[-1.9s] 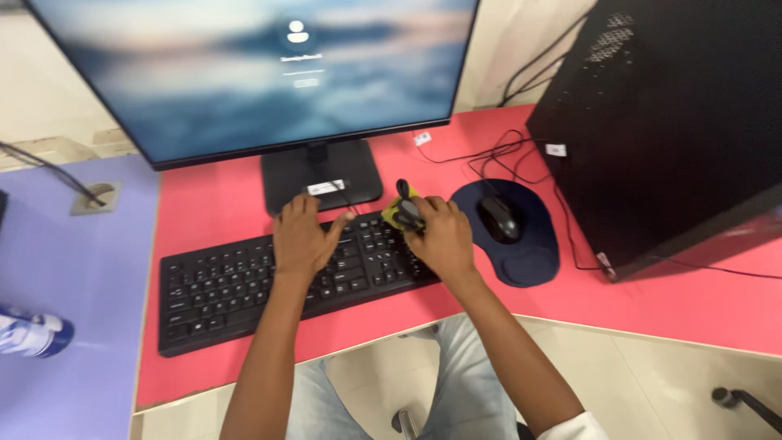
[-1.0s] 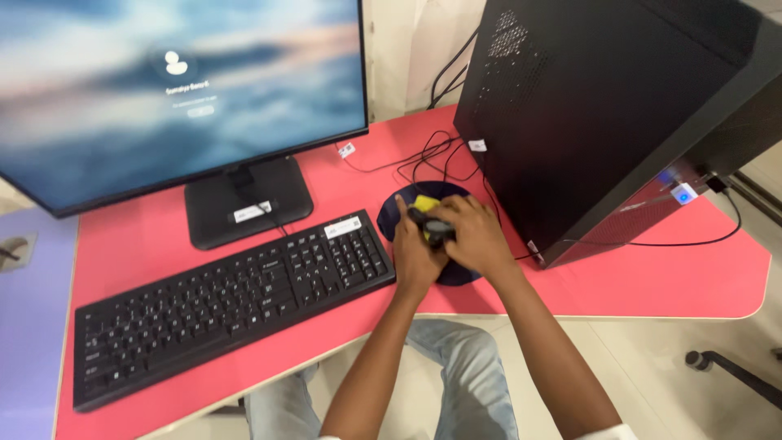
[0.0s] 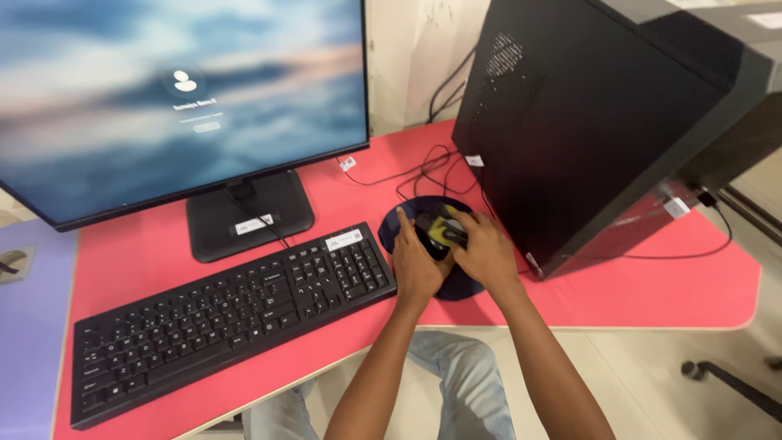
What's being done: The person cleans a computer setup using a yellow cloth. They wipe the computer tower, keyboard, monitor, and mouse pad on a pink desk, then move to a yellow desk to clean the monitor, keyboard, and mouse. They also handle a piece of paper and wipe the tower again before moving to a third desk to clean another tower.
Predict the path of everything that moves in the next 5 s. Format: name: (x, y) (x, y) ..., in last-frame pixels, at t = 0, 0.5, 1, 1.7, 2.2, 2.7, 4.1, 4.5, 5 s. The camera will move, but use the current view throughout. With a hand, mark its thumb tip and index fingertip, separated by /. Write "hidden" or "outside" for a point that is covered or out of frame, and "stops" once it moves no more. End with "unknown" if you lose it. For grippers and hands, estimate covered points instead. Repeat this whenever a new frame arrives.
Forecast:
yellow cloth with black trim: (447, 230) (453, 243) (468, 225) (595, 246) (595, 246) (595, 246) (595, 246) (565, 228) (594, 199)
black computer tower with blue light: (599, 128) (599, 128) (599, 128) (599, 128) (607, 119) (614, 125) (704, 122) stops
left hand: (457, 250)/(397, 210) (456, 255)/(398, 210) (434, 232)/(408, 202) (586, 299)/(553, 257) (589, 301)/(550, 249) (613, 306)/(562, 253) (625, 310)/(600, 267) (486, 244)/(478, 228) (500, 217)/(480, 177)
right hand: (454, 242)/(452, 211) (463, 261)/(448, 228) (437, 259)/(458, 211) (617, 270)/(649, 264) (611, 258)/(667, 234) (626, 254)/(661, 218) (704, 290)/(746, 277) (500, 253)/(512, 221) (530, 234)/(555, 201)

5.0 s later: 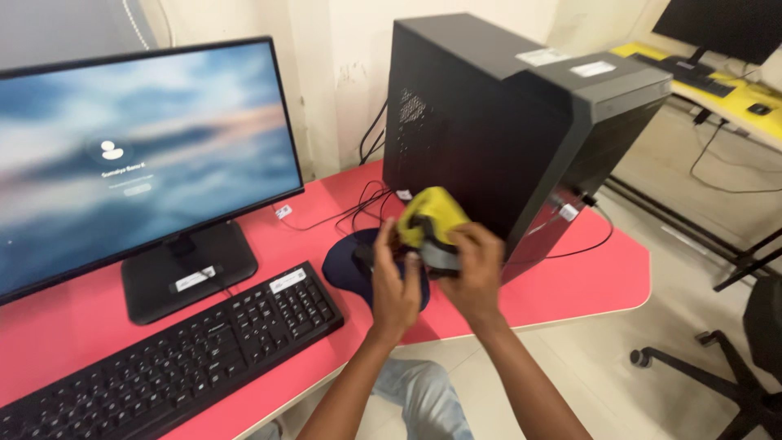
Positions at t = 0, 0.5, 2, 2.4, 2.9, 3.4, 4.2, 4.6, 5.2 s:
yellow cloth with black trim: (430, 229) (587, 154) (503, 71) (536, 61) (694, 6) (668, 128) (577, 220) (560, 245) (570, 251)
left hand: (411, 253)/(392, 221) (545, 196)/(517, 123) (510, 125)/(448, 71) (517, 123)/(474, 66) (542, 145)/(495, 81) (533, 203)/(509, 148) (492, 258)/(496, 214) (502, 277)/(499, 234) (510, 276)/(482, 241)
right hand: (445, 265)/(456, 234) (583, 194)/(613, 140) (511, 86)/(485, 54) (539, 84)/(519, 58) (667, 47)/outside (632, 167)/(684, 114) (520, 258)/(561, 222) (522, 280)/(552, 249) (538, 278)/(564, 254)

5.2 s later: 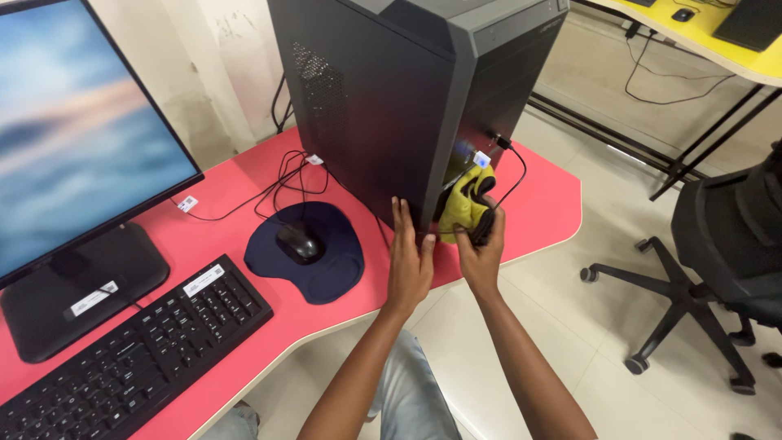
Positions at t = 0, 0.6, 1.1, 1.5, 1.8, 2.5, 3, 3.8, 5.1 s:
yellow cloth with black trim: (467, 204) (462, 218) (472, 208) (467, 218) (443, 252) (321, 301) outside outside hidden
left hand: (430, 232)/(401, 200) (424, 238)/(398, 207) (421, 240)/(394, 210) (417, 246)/(391, 211) (409, 257)/(392, 212) (325, 327)/(312, 302) outside outside unknown
right hand: (461, 227)/(483, 200) (454, 230)/(482, 209) (463, 219)/(488, 199) (462, 221)/(474, 207) (440, 256)/(443, 238) (338, 313)/(335, 288) outside/(108, 423) outside unknown

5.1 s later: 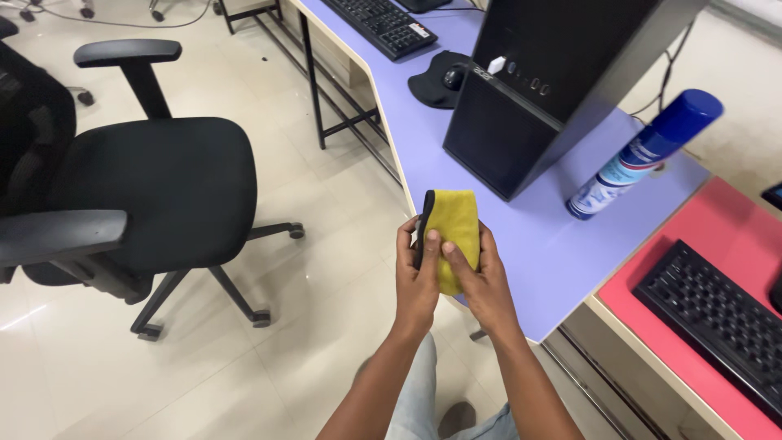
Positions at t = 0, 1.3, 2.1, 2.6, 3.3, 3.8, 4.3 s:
yellow cloth with black trim: (448, 236) outside outside outside outside outside outside
left hand: (432, 233)/(429, 220) outside outside outside outside outside outside
right hand: (453, 242)/(461, 220) outside outside outside outside outside outside

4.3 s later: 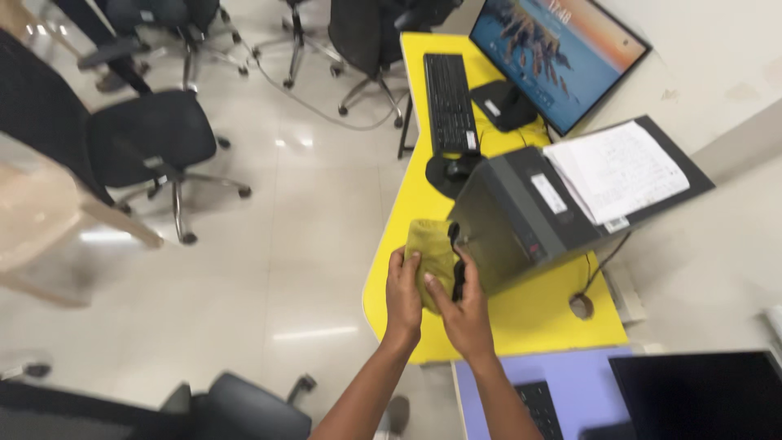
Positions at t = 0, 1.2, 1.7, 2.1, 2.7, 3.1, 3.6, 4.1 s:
yellow cloth with black trim: (434, 260) (337, 94) (287, 70) (257, 45) (295, 26) (338, 10) (381, 2) outside
left hand: (413, 252)/(421, 246) (325, 86)/(334, 89) (275, 62)/(284, 66) (245, 32)/(261, 38) (278, 13)/(293, 20) outside/(338, 8) outside/(381, 12) outside
right hand: (428, 277)/(448, 244) (327, 99)/(351, 86) (277, 75)/(302, 63) (244, 49)/(273, 48) (296, 33)/(308, 41) (324, 17)/(348, 26) outside/(390, 8) outside/(409, 6)

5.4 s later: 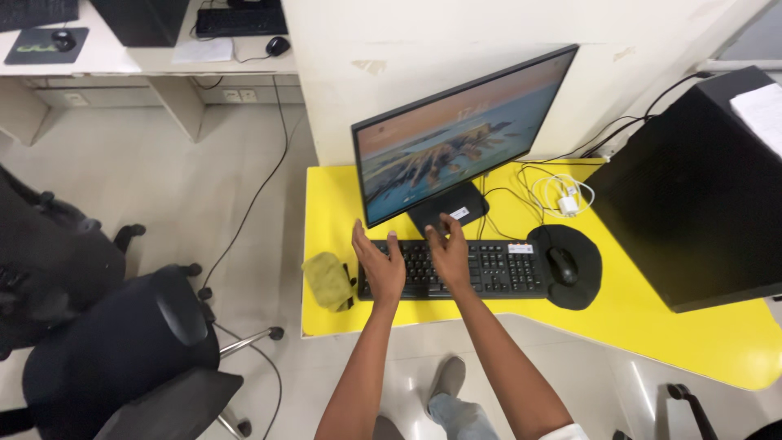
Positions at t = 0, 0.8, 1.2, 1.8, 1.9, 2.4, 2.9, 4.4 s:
monitor showing coastal lock screen: (455, 138) (437, 150) (445, 150) (445, 153) (446, 154) (434, 148) (429, 137) (429, 137)
left hand: (390, 233)/(359, 220) (386, 221)/(381, 222) (384, 218)/(379, 219) (376, 200)/(370, 201) (376, 199)/(369, 200) (372, 196)/(371, 199) (402, 236)/(380, 228) (444, 288)/(401, 276)
right hand: (429, 227)/(442, 216) (479, 178)/(472, 176) (482, 178)/(478, 176) (478, 190)/(476, 189) (479, 192)/(476, 189) (478, 184)/(472, 184) (485, 214)/(489, 211) (532, 280)/(563, 261)

